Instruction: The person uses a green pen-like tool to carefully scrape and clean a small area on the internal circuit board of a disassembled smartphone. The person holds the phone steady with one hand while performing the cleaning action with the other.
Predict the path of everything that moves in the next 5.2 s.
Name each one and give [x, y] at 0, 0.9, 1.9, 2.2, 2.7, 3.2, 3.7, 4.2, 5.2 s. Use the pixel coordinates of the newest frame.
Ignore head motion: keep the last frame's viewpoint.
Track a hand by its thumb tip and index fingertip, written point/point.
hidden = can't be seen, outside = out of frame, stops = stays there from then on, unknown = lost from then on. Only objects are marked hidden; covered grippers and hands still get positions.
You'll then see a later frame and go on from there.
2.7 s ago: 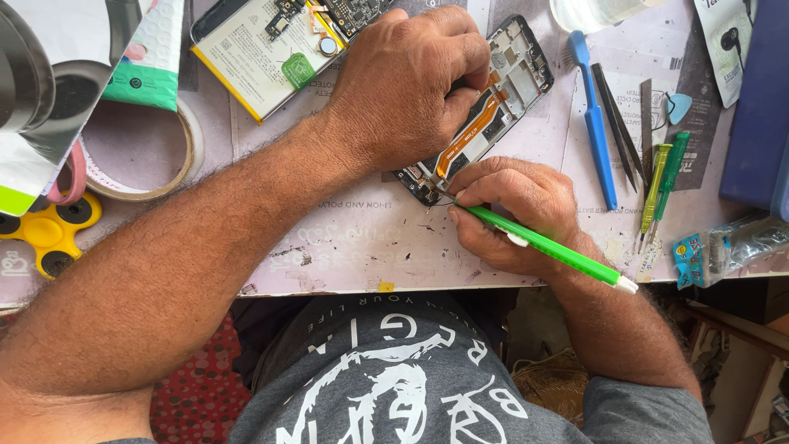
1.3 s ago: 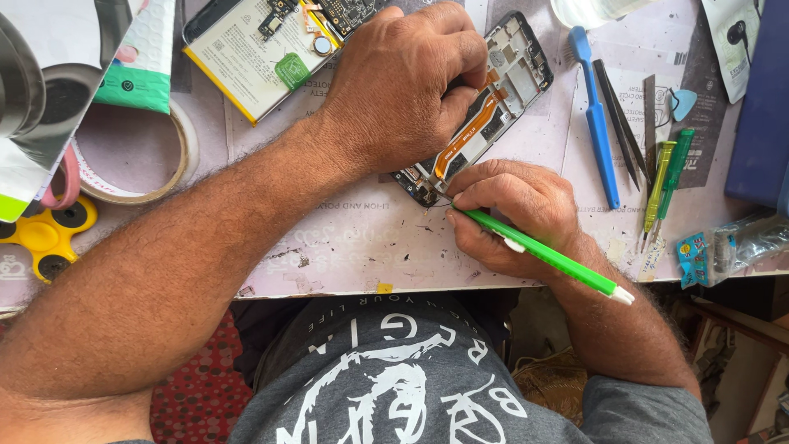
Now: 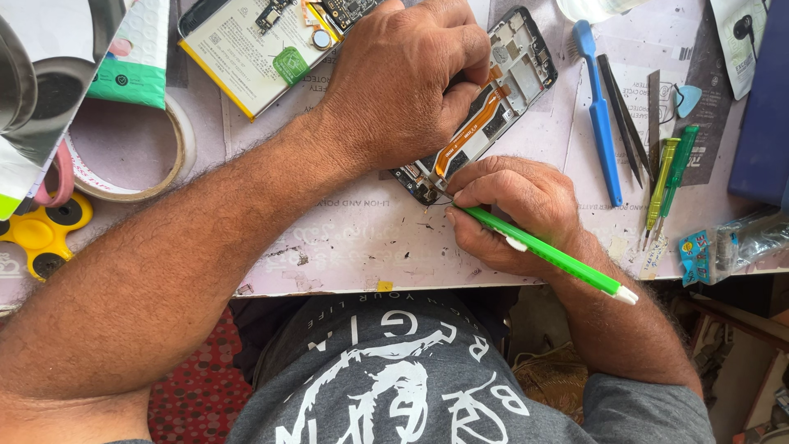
green pen-like craft knife: [542, 249] [554, 244] [541, 244] [514, 359] [501, 358] [497, 353] [503, 340] [523, 304] [552, 224]
phone frame with orange flex cable: [480, 111] [478, 113] [477, 144] [462, 302] [452, 303] [448, 299] [452, 284] [465, 237] [475, 115]
left hand: [474, 81]/[470, 83] [475, 81]/[468, 78] [468, 131]/[470, 102] [464, 286]/[463, 260] [448, 289]/[449, 259] [448, 282]/[450, 261] [452, 266]/[454, 243] [464, 206]/[469, 189] [472, 67]/[486, 51]
right hand: [449, 209]/[467, 196] [455, 207]/[474, 197] [464, 228]/[473, 215] [461, 358]/[466, 347] [447, 355]/[450, 344] [443, 348]/[448, 337] [445, 336]/[451, 325] [453, 292]/[462, 280] [449, 198]/[468, 192]

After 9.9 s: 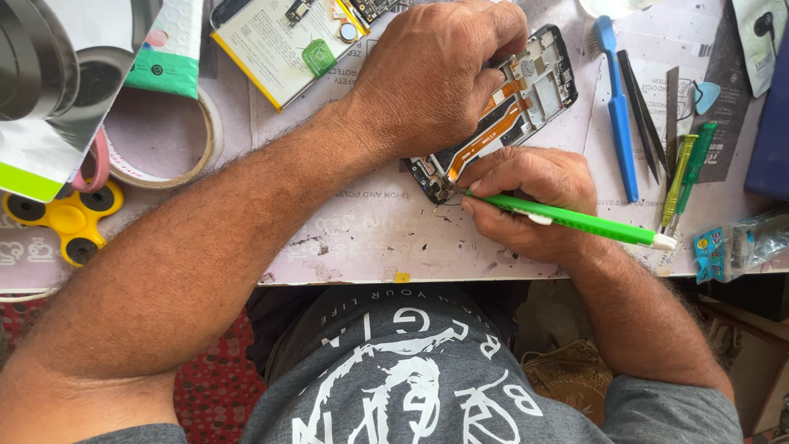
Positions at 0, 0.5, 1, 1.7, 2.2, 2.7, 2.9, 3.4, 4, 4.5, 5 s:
green pen-like craft knife: [567, 218] [568, 220] [566, 220] [568, 221] [568, 221] [562, 227] [564, 227] [562, 232] [561, 238] stops

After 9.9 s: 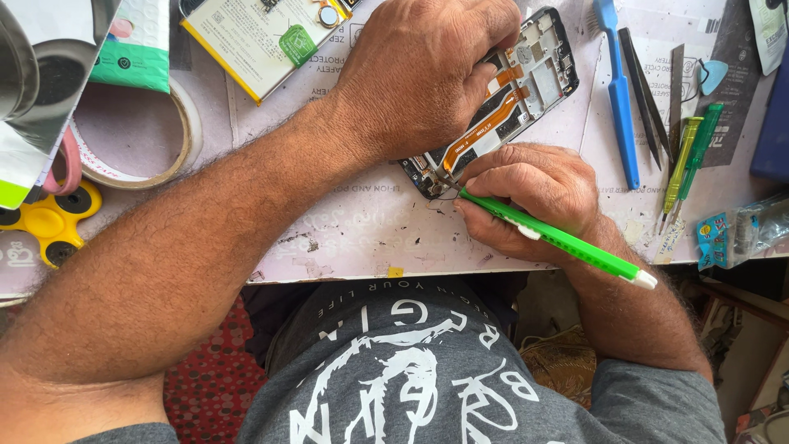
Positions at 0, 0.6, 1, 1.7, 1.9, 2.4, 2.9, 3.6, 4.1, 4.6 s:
green pen-like craft knife: [556, 236] [585, 230] [582, 234] [557, 231] [560, 228] [563, 221] [566, 219] [563, 216] [515, 271] [479, 290]
phone frame with orange flex cable: [493, 106] [492, 111] [488, 112] [487, 110] [488, 111] [489, 111] [490, 112] [489, 109] [465, 220] [435, 258]
left hand: [481, 61]/[498, 48] [489, 65]/[505, 42] [490, 65]/[500, 45] [486, 59]/[499, 47] [487, 62]/[499, 47] [486, 61]/[498, 49] [489, 62]/[498, 49] [492, 62]/[500, 47] [460, 196]/[468, 176] [428, 235]/[434, 223]
right hand: [457, 201]/[478, 188] [477, 201]/[498, 185] [477, 204]/[494, 192] [457, 198]/[472, 189] [457, 199]/[474, 186] [459, 197]/[476, 184] [460, 196]/[477, 183] [461, 196]/[477, 183] [454, 275]/[457, 264] [424, 300]/[426, 289]

